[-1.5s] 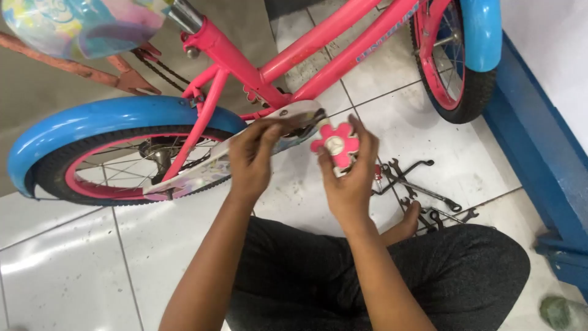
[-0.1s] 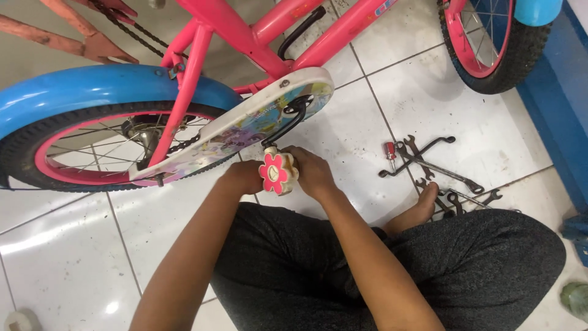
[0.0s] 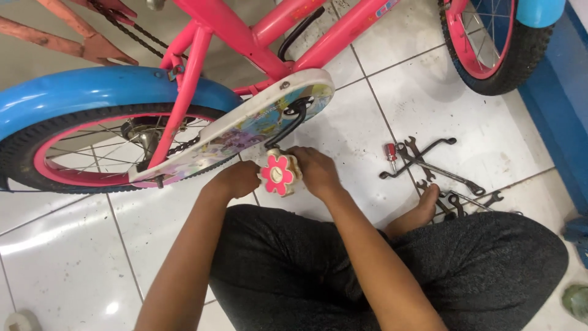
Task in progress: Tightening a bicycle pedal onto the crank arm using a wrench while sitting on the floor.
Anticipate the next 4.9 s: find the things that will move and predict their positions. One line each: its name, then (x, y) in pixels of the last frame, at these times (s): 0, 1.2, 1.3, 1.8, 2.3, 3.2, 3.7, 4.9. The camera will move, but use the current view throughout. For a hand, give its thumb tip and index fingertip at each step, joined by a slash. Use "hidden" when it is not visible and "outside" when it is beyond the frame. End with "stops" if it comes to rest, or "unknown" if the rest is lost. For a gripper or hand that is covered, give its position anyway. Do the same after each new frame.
pink flower-shaped pedal on black crank arm: (277, 175) (320, 160) (320, 159) (317, 159) (319, 160) (320, 157) (326, 155) (326, 156)
dark open-end wrench: (256, 197) (337, 128) (336, 125) (338, 131) (340, 127) (335, 126) (341, 124) (343, 129)
left hand: (258, 178)/(261, 172) (331, 153)/(323, 147) (333, 151)/(324, 147) (329, 151)/(318, 154) (332, 152)/(320, 155) (328, 152)/(319, 155) (334, 147)/(324, 149) (320, 91)/(312, 48)
right hand: (298, 157)/(290, 154) (331, 119)/(349, 131) (330, 117)/(350, 130) (335, 122)/(347, 139) (342, 100)/(344, 109) (323, 118)/(341, 133) (324, 113)/(340, 131) (343, 118)/(354, 136)

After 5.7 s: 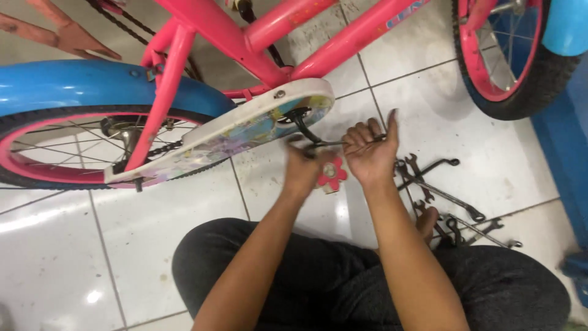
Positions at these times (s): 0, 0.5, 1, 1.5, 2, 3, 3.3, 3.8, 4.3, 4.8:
pink flower-shaped pedal on black crank arm: (330, 172) (340, 170) (341, 164) stops
dark open-end wrench: (349, 142) (359, 136) (363, 129) (366, 121) (364, 116) (366, 114) (364, 114) (365, 110) stops
left hand: (337, 151)/(322, 145) (348, 153)/(336, 157) (318, 105)/(319, 135) (321, 121)/(330, 144) (324, 112)/(322, 124) (325, 119)/(339, 141) (328, 119)/(337, 133) (330, 113)/(340, 126) (325, 118)/(344, 137) (325, 121)/(345, 137)
right hand: (398, 111)/(380, 135) (392, 102)/(390, 132) (389, 99)/(393, 126) (391, 90)/(394, 116) (388, 86)/(389, 113) (388, 81)/(390, 107) (390, 79)/(389, 108) (385, 75)/(388, 107) (377, 69)/(389, 90) (370, 72)/(385, 87)

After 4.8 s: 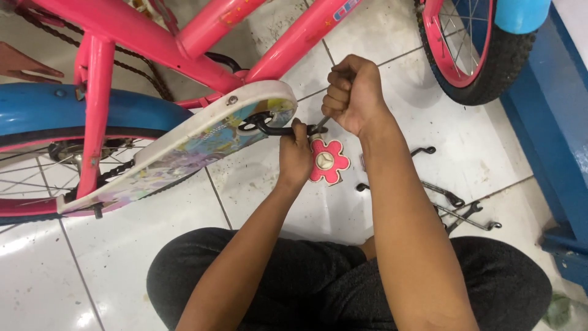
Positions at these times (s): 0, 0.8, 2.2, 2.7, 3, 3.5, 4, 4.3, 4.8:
pink flower-shaped pedal on black crank arm: (325, 161) (322, 166) (314, 173) (318, 170) (318, 166) (320, 167) (323, 166) (323, 168) (316, 167)
dark open-end wrench: (334, 109) (343, 120) (336, 124) (336, 119) (342, 120) (338, 116) (342, 123) (338, 120) (337, 128)
left hand: (299, 121)/(323, 136) (300, 122)/(312, 135) (297, 130)/(308, 141) (298, 123)/(312, 137) (293, 126)/(307, 139) (299, 122)/(313, 136) (300, 124)/(313, 136) (301, 124)/(312, 133) (299, 123)/(310, 138)
right hand: (340, 67)/(357, 83) (367, 87)/(367, 118) (353, 89)/(361, 114) (356, 82)/(361, 107) (362, 80)/(363, 117) (414, 71)/(348, 103) (315, 116)/(341, 116) (320, 104)/(336, 113) (325, 117)/(339, 125)

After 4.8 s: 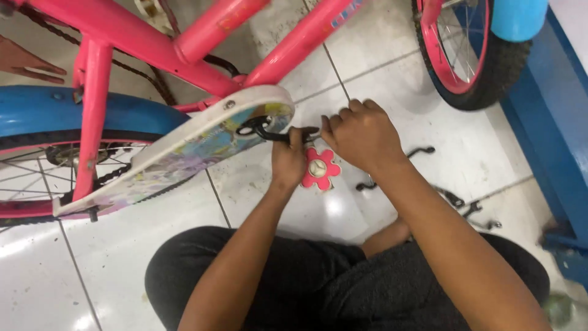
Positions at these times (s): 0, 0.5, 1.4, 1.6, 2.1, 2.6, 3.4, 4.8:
pink flower-shaped pedal on black crank arm: (318, 168) (327, 173) (330, 174) (329, 170) (328, 173) (324, 176) (322, 173) (331, 159)
dark open-end wrench: (338, 130) (348, 137) (358, 127) (352, 108) (361, 129) (351, 110) (345, 114) (342, 117)
left hand: (301, 124)/(312, 139) (313, 170)/(300, 173) (386, 116)/(371, 138) (371, 88)/(370, 115) (390, 116)/(368, 141) (370, 94)/(369, 122) (366, 101)/(362, 120) (284, 160)/(253, 98)
right hand: (326, 118)/(341, 126) (353, 161)/(345, 155) (316, 170)/(326, 159) (316, 167)/(328, 159) (318, 165)/(321, 165) (315, 171)/(323, 164) (310, 173)/(326, 161) (323, 115)/(333, 93)

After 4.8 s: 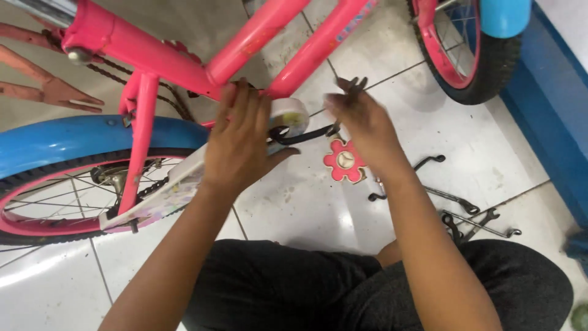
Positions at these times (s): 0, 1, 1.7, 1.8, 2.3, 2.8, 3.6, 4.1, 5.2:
pink flower-shaped pedal on black crank arm: (345, 160) (345, 160) (345, 160) (345, 160) (345, 160) (345, 160) (345, 160) (345, 160) (333, 146)
dark open-end wrench: (345, 106) (339, 97) (348, 101) (343, 93) (345, 107) (344, 101) (344, 94) (340, 88) (341, 87)
left hand: (294, 152)/(263, 95) (301, 123)/(278, 83) (307, 114)/(285, 78) (303, 122)/(288, 82) (303, 114)/(281, 80) (307, 108)/(282, 76) (308, 109)/(282, 75) (309, 113)/(284, 78) (363, 93)/(339, 34)
right hand: (329, 104)/(336, 86) (331, 77)/(327, 89) (328, 90)/(345, 114) (321, 82)/(337, 102) (330, 97)/(343, 124) (333, 92)/(336, 123) (323, 83)/(341, 107) (319, 78)/(339, 99) (338, 119)/(333, 134)

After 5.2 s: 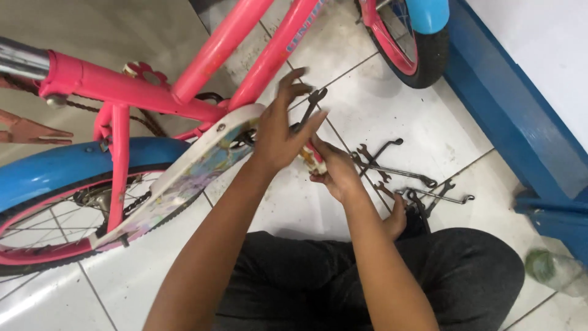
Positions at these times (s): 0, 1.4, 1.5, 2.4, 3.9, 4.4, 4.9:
pink flower-shaped pedal on black crank arm: (312, 156) (311, 166) (312, 169) (300, 155) (307, 155) (305, 144) (306, 144)
dark open-end wrench: (309, 110) (324, 121) (325, 119) (307, 112) (307, 113) (290, 106) (306, 84)
left hand: (328, 113)/(301, 66) (336, 104)/(335, 128) (338, 100)/(338, 124) (330, 98)/(323, 115) (328, 88)/(325, 109) (302, 86)/(289, 108) (314, 61)/(312, 84)
right hand: (312, 134)/(310, 146) (301, 173)/(310, 159) (300, 171)/(316, 155) (285, 158)/(308, 154) (308, 142)/(309, 139) (299, 134)/(301, 131) (296, 135)/(308, 131)

